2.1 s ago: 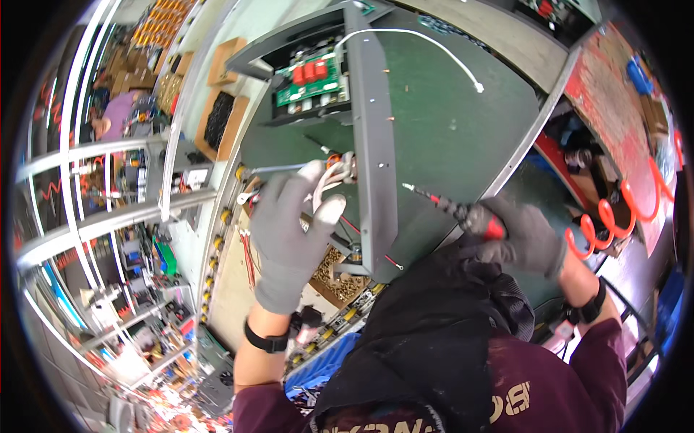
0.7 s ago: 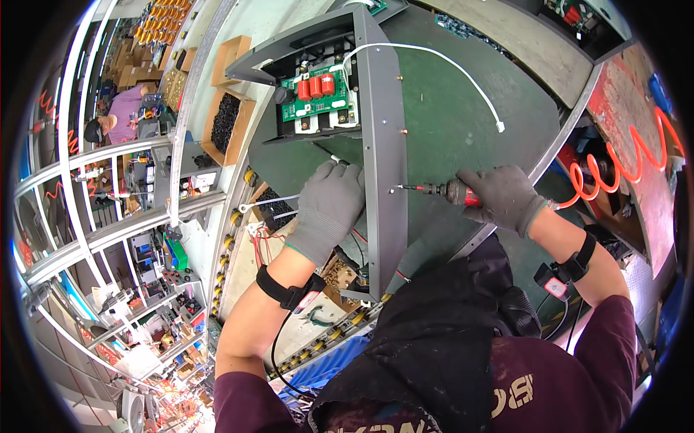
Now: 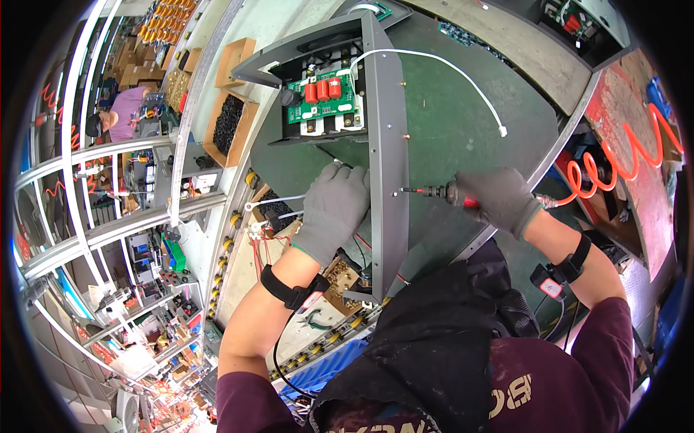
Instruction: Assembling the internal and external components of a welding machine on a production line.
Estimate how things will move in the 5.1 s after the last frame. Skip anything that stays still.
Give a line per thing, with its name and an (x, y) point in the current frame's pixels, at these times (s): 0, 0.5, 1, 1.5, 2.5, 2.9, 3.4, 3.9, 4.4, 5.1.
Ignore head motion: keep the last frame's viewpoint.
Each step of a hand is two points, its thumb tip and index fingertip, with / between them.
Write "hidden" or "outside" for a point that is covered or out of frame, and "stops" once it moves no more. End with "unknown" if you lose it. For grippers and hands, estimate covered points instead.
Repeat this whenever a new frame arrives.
gray metal welding machine chassis: (367, 132) (365, 133) (379, 127) (345, 120) (334, 158) (346, 151) (337, 166) (337, 164) (356, 114) (349, 124)
red pneumatic screwdriver: (462, 196) (499, 177) hidden hidden hidden hidden hidden hidden hidden hidden
silver pneumatic wrench with long socket shaft: hidden hidden hidden hidden outside (372, 80) (376, 88) (364, 92) (244, 31) hidden
left hand: (355, 198)/(357, 182) (362, 206)/(363, 190) (354, 264)/(364, 264) (369, 254)/(362, 252) (356, 247)/(364, 246) (360, 243)/(364, 243) (340, 246)/(342, 236) (339, 249)/(343, 239) (356, 251)/(351, 241) (366, 244)/(364, 232)
right hand: (472, 209)/(469, 182) (500, 193)/(498, 159) (606, 104)/(609, 88) outside unknown

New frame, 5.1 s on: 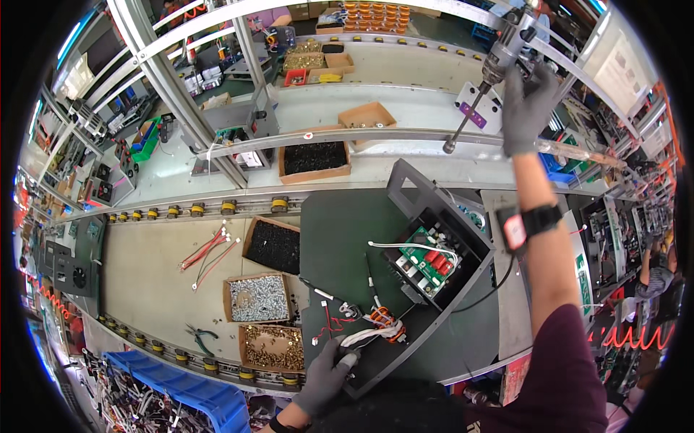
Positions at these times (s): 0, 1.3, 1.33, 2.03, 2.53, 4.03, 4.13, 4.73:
gray metal welding machine chassis: (421, 290) (404, 289) (404, 279) stops
silver pneumatic wrench with long socket shaft: (507, 49) (493, 51) stops
left hand: (352, 353)/(349, 342) (324, 389)/(329, 383) (317, 386)/(320, 382) (280, 336)/(275, 334) (252, 340)/(259, 332) (301, 339)/(306, 329) (296, 338)/(299, 329) (310, 349)/(309, 339)
right hand: (494, 73)/(522, 68) (449, 332)/(444, 319) (440, 326)/(432, 312) (374, 297)/(360, 295) (368, 297)/(363, 298) (533, 377)/(535, 372) (533, 376)/(533, 376) (524, 366)/(527, 371)

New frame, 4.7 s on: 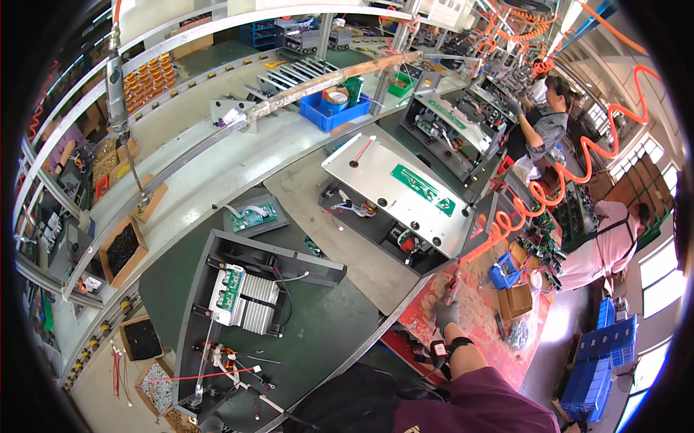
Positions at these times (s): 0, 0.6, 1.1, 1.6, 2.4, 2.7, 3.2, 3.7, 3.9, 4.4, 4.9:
red pneumatic screwdriver: (450, 292) (480, 312) (196, 394) (158, 375) (222, 294) (265, 269) (243, 266) (188, 296) (187, 297) (211, 311) (206, 328)
left hand: (220, 407)/(217, 399) (223, 406)/(217, 399) (198, 406)/(197, 404) (182, 360)/(197, 353) (196, 327)/(220, 327) (216, 333)/(209, 329) (223, 341)/(224, 341) (224, 336)/(223, 339) (219, 335)/(218, 332) (201, 327)/(219, 327) (198, 322)/(226, 330)
right hand: (437, 302)/(448, 301) (465, 308)/(464, 264) (205, 412)/(179, 325) (171, 377)/(163, 326) (232, 276)/(226, 267) (276, 238)/(263, 243) (238, 255)/(234, 244) (191, 310)/(184, 301) (191, 310)/(185, 303) (209, 309)/(199, 275) (215, 331)/(201, 284)

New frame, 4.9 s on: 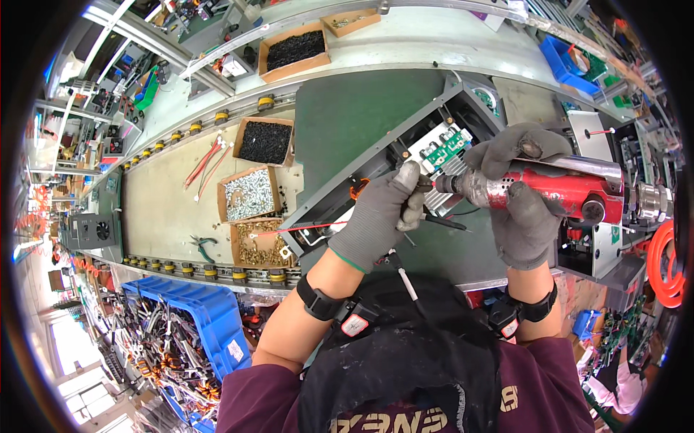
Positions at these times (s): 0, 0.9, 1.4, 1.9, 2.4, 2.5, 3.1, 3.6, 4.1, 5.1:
red pneumatic screwdriver: (537, 191) (544, 158) (535, 144) (519, 150) (515, 132) (513, 128) (492, 121) (546, 234) (543, 277) (543, 329)
left hand: (408, 158)/(427, 185) (435, 239)/(433, 224) (428, 239)/(430, 222) (430, 234)/(433, 220) (444, 191)/(429, 188) (444, 192)/(431, 188) (448, 207)/(435, 194) (414, 194)/(432, 194) (414, 210)/(430, 216) (436, 209)/(453, 229)
right hand: (515, 196)/(518, 133) (537, 148)/(521, 133) (526, 124)/(509, 121) (502, 138)/(491, 133) (485, 125)/(487, 100) (480, 127)/(481, 99) (452, 132)/(453, 110) (525, 244)/(539, 172) (519, 278)/(548, 210) (498, 326)/(542, 275)

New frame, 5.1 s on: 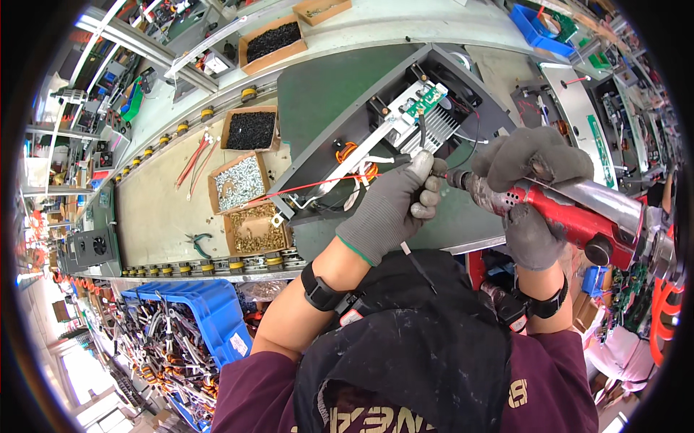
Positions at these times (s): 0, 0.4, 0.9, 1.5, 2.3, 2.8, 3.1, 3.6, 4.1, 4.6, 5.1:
red pneumatic screwdriver: (553, 211) (573, 229) (565, 198) (548, 108) (486, 49) (485, 56) (509, 63) (532, 71) (507, 62) (416, 70) (404, 173)
left hand: (419, 148)/(440, 169) (441, 237)/(440, 209) (420, 228)/(433, 222) (431, 161)/(438, 148) (436, 158)/(434, 134) (439, 160)/(431, 133) (240, 181)/(233, 172) (293, 135)/(293, 128) (292, 136)/(291, 131) (285, 144)/(312, 159) (316, 177)/(348, 189)
right hand: (503, 217)/(531, 152) (544, 238)/(564, 174) (573, 190)/(556, 163) (513, 108)/(515, 79) (451, 61)/(448, 43) (459, 72)/(445, 55) (480, 68)/(473, 57) (509, 68)/(514, 53) (477, 62)/(484, 45) (414, 75)/(413, 27) (386, 210)/(394, 114)

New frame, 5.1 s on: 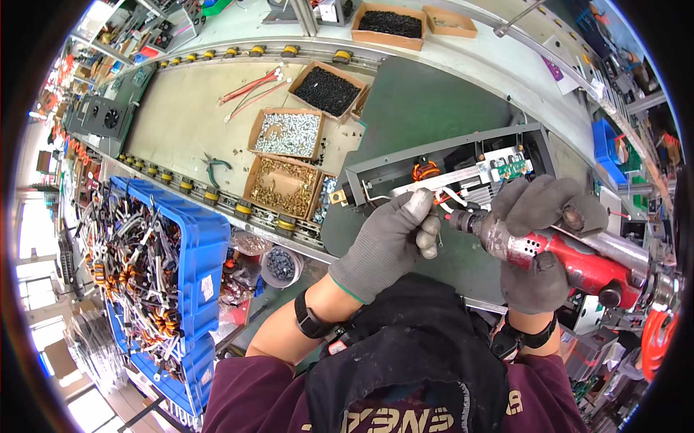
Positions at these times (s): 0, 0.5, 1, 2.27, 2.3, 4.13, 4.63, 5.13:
gray metal welding machine chassis: (472, 171) (472, 171) (472, 171) (472, 171) (472, 171) (472, 171) (464, 179) (459, 184)
red pneumatic screwdriver: (558, 254) (515, 263) (518, 252) (453, 180) (454, 181) hidden hidden hidden
left hand: (419, 185)/(435, 210) (415, 251)/(430, 271) (381, 227)/(386, 231) (419, 221)/(415, 227) (419, 221)/(415, 228) (313, 235)/(305, 220) (372, 217)/(345, 167) (368, 217)/(347, 174)
right hand: (538, 273)/(567, 208) (494, 278)/(506, 226) (495, 262)/(511, 217) (412, 187)/(411, 158) (413, 188)/(410, 157) unknown

